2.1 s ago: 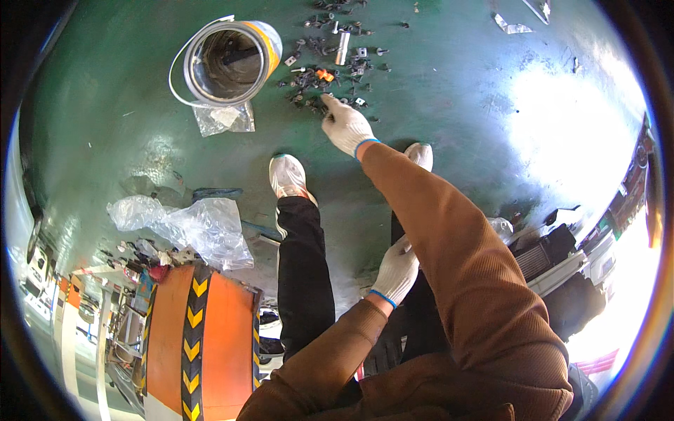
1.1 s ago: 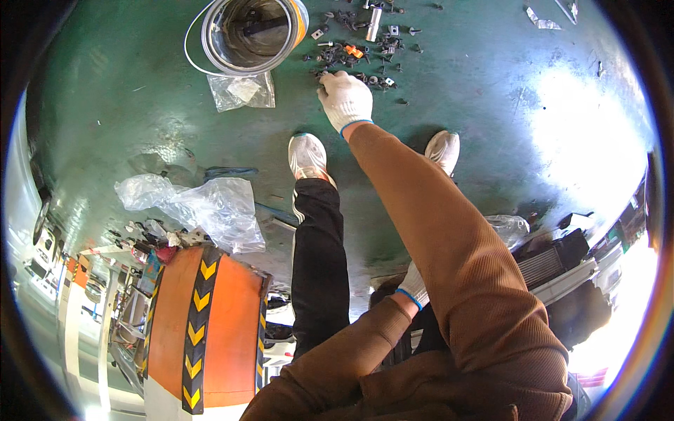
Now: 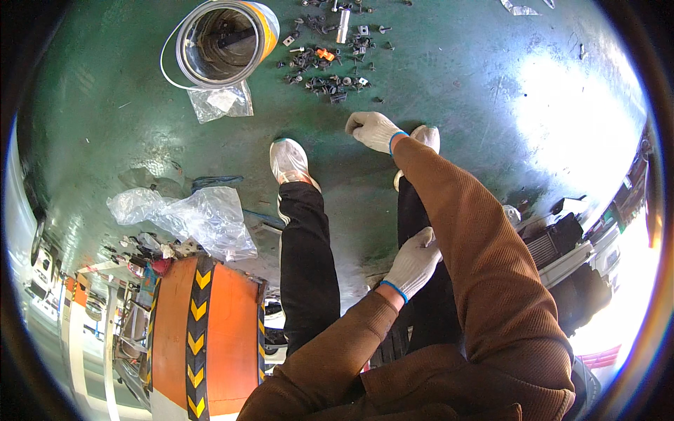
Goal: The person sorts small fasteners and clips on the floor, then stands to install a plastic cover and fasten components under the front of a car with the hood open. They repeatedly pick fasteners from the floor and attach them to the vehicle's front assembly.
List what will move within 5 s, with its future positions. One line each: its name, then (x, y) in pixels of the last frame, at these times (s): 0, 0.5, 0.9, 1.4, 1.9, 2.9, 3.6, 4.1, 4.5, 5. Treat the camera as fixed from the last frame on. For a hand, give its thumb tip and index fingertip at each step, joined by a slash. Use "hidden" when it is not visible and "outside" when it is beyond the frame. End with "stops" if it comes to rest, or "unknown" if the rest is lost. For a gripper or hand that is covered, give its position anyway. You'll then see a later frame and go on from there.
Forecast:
small dark bolt: hidden hidden hidden hidden (413, 180) outside (449, 409) (459, 396) stops
left hand: (445, 237)/(445, 243) (439, 252)/(443, 245) (443, 252)/(446, 246) (433, 251)/(436, 249) (402, 235)/(405, 237) (554, 320)/(549, 319) (456, 392)/(451, 388) stops
right hand: (357, 133)/(349, 131) (334, 111)/(327, 102) (342, 105)/(334, 97) (326, 104)/(319, 82) (413, 183)/(405, 181) outside (448, 411)/(449, 407) (457, 397)/(461, 394) (459, 397)/(461, 395) (461, 392)/(458, 393)

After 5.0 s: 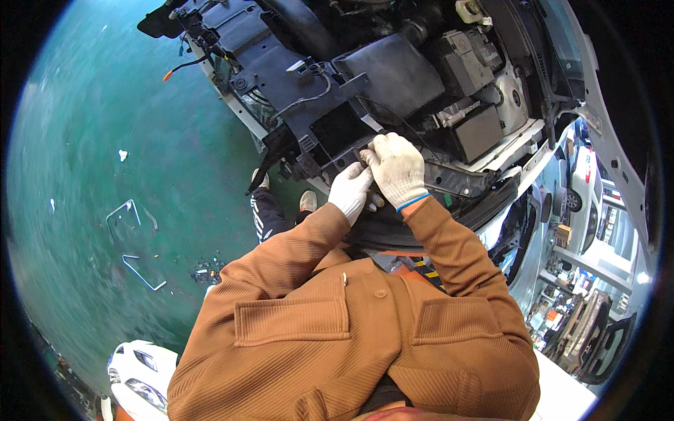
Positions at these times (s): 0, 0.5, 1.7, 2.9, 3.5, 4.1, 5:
small dark bolt: (364, 154) hidden hidden hidden hidden hidden (403, 192)
left hand: (371, 165)/(379, 170) (372, 164)/(378, 171) (362, 163)/(368, 168) (373, 164)/(379, 171) (372, 165)/(379, 170) (362, 166)/(369, 163) (358, 173)/(376, 119)
right hand: (366, 152)/(376, 149) (366, 150)/(379, 148) (357, 147)/(363, 154) (373, 152)/(379, 148) (371, 149)/(380, 147) (362, 151)/(365, 151) (410, 196)/(405, 187)

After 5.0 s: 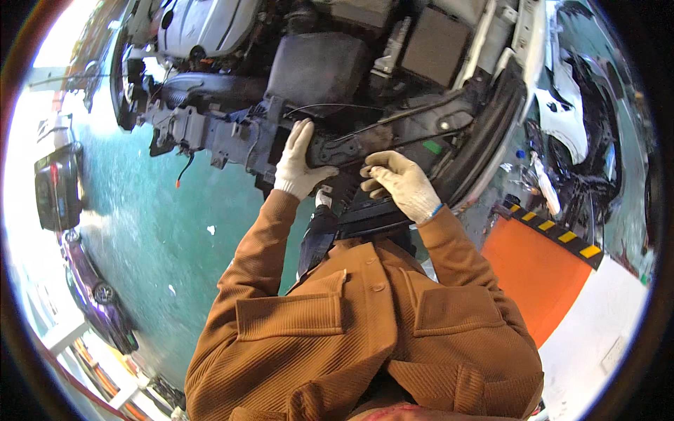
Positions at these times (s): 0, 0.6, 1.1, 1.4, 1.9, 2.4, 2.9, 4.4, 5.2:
small dark bolt: (365, 169) (340, 165) (322, 142) (321, 140) (321, 139) (321, 138) (326, 136) hidden hidden
left hand: (331, 171)/(309, 122) (336, 171)/(318, 119) (337, 168)/(320, 119) (337, 167)/(320, 119) (334, 167)/(318, 119) (338, 167)/(321, 119) (341, 165)/(323, 117) (279, 224)/(274, 216) (364, 311)/(369, 310)
right hand: (375, 169)/(368, 163) (345, 168)/(345, 158) (324, 148)/(329, 137) (321, 145)/(325, 137) (314, 145)/(325, 136) (323, 146)/(324, 139) (327, 142)/(330, 135) (340, 127)/(340, 119) (335, 78)/(344, 68)

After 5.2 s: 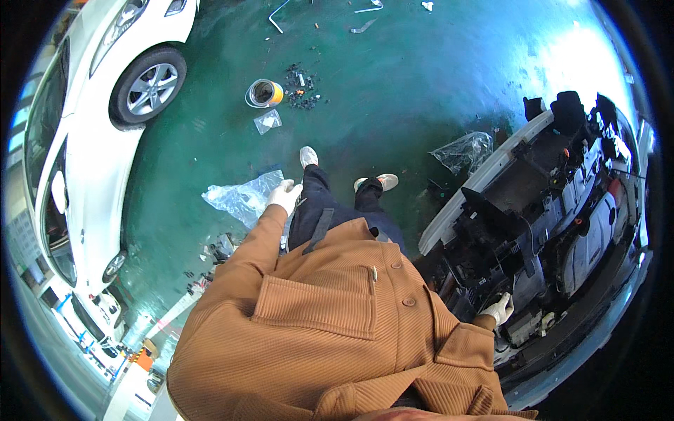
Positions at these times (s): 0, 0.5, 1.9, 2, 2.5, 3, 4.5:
small dark screw: hidden hidden hidden hidden (306, 92) (323, 118) (319, 110)
left hand: (298, 186)/(290, 182) (245, 173)/(247, 179) (345, 108)/(351, 117) (345, 106)/(351, 114) (340, 102)/(348, 111) (317, 115)/(322, 118) (320, 112)/(326, 115)
right hand: (510, 293)/(508, 295) (516, 260)/(517, 266) (311, 96)/(310, 88) (307, 95)/(305, 86) (306, 92)/(307, 91) (322, 116)/(326, 118) (318, 107)/(315, 109)

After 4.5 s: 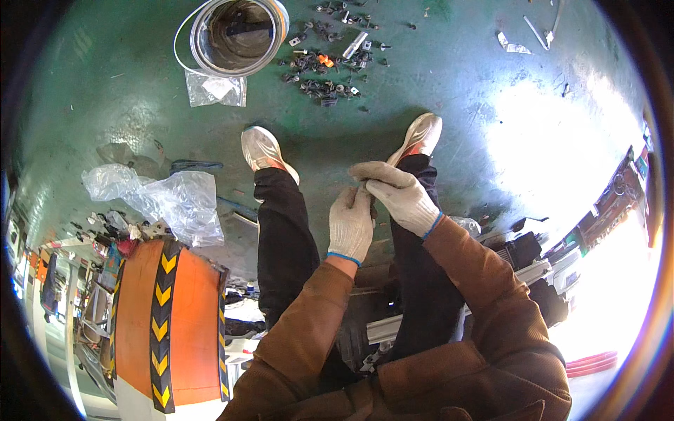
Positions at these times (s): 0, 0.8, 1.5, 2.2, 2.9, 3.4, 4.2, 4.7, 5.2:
silver metal socket: (355, 44) (355, 44) (355, 44) (355, 44) (355, 44) (355, 44) (355, 44) (355, 26) (355, 37)
orange plastic clip: (325, 60) (325, 60) (325, 60) (325, 60) (325, 60) (321, 60) (330, 74) stops
left hand: (361, 183)/(369, 200) (374, 188)/(376, 195) (373, 188)/(377, 196) (375, 188)/(377, 196) (378, 188)/(381, 195) (382, 186)/(384, 195) (385, 183)/(387, 192) stops
right hand: (369, 185)/(355, 174) (347, 112)/(344, 106) (334, 112)/(323, 90) (352, 123)/(341, 95) (349, 102)/(345, 79) (329, 84)/(326, 56) (354, 81)/(351, 56) (349, 57)/(347, 31) (347, 29)/(349, 2)

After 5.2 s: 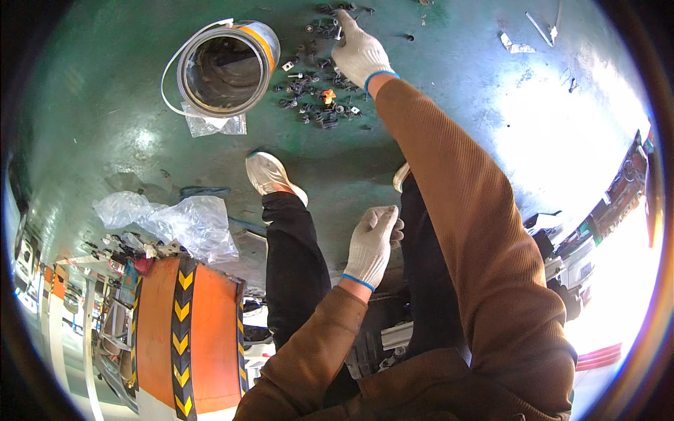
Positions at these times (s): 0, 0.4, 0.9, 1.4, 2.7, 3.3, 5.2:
left hand: (392, 207)/(395, 214) (394, 204)/(397, 212) (395, 207)/(398, 213) (396, 207)/(400, 214) (406, 212)/(411, 219) stops
right hand: (341, 47)/(341, 16) (348, 72)/(345, 40) (341, 84)/(336, 74) (332, 49)/(334, 39) (354, 116)/(352, 107) (354, 113)/(352, 107) (325, 119)/(313, 87)

